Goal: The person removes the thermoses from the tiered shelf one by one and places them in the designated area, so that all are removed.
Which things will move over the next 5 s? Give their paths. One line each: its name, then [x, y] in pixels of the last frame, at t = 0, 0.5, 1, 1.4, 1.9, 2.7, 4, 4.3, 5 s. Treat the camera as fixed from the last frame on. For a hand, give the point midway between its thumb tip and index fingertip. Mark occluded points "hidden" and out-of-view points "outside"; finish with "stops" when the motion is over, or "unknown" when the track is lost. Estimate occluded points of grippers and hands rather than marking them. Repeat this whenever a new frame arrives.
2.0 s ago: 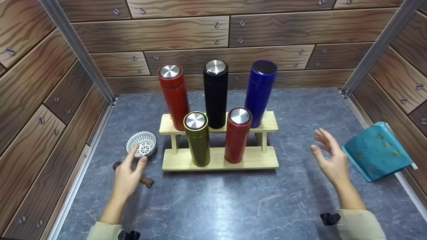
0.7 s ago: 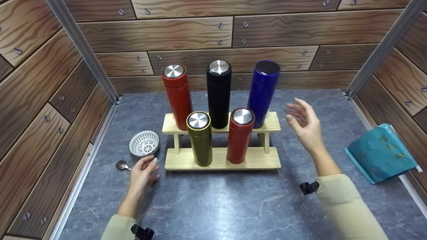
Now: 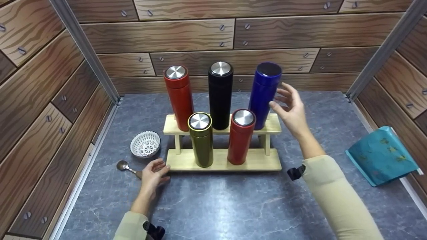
blue thermos: [264, 95] [263, 95] [264, 95] [267, 98] [278, 101] [308, 102] [299, 122] [299, 123] [296, 127]
right hand: [281, 98] [273, 96] [270, 98] [273, 101] [285, 103] [314, 105] [307, 122] [306, 124] [304, 127]

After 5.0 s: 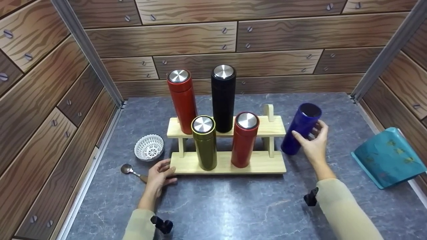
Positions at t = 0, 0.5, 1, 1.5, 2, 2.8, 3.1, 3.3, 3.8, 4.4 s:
right hand: [308, 129] [308, 130] [311, 128] [325, 120] [330, 115] [296, 99] [284, 96] [277, 93] [256, 93] [243, 89]

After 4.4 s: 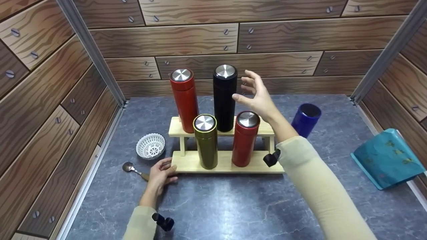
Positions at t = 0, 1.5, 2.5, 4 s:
black thermos with silver lid: [225, 98] [229, 98] [252, 95] [281, 112]
right hand: [244, 88] [235, 89] [260, 89] [290, 105]

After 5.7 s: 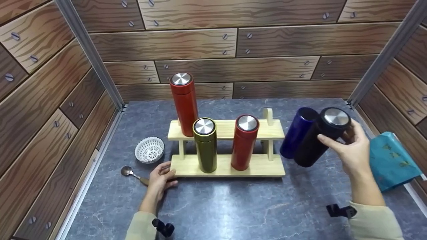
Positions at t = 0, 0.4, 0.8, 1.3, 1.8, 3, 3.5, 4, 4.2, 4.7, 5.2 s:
black thermos with silver lid: [322, 137] [333, 136] [334, 134] [329, 133] [323, 135] [322, 141] stops
right hand: [332, 131] [342, 128] [343, 127] [339, 126] [334, 127] [341, 130] [347, 132] [353, 128] [352, 126] [338, 120] [313, 116]

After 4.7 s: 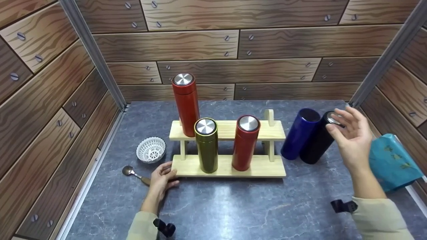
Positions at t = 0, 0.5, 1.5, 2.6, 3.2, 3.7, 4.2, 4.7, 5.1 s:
right hand: [339, 121] [314, 117] [272, 103] [223, 92] [204, 89] [198, 92] stops

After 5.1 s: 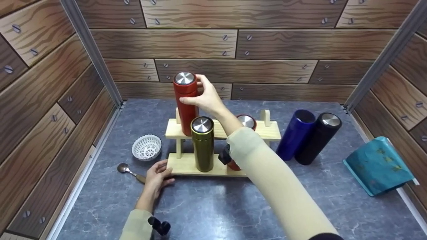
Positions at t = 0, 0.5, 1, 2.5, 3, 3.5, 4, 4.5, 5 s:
bright red thermos with silver lid: [187, 104] [193, 97] [207, 95] [254, 95] [275, 103] [296, 115] [312, 128] [324, 139] [342, 147]
right hand: [193, 92] [198, 87] [213, 85] [264, 86] [286, 93] [311, 104] [328, 117] [342, 129] [360, 138]

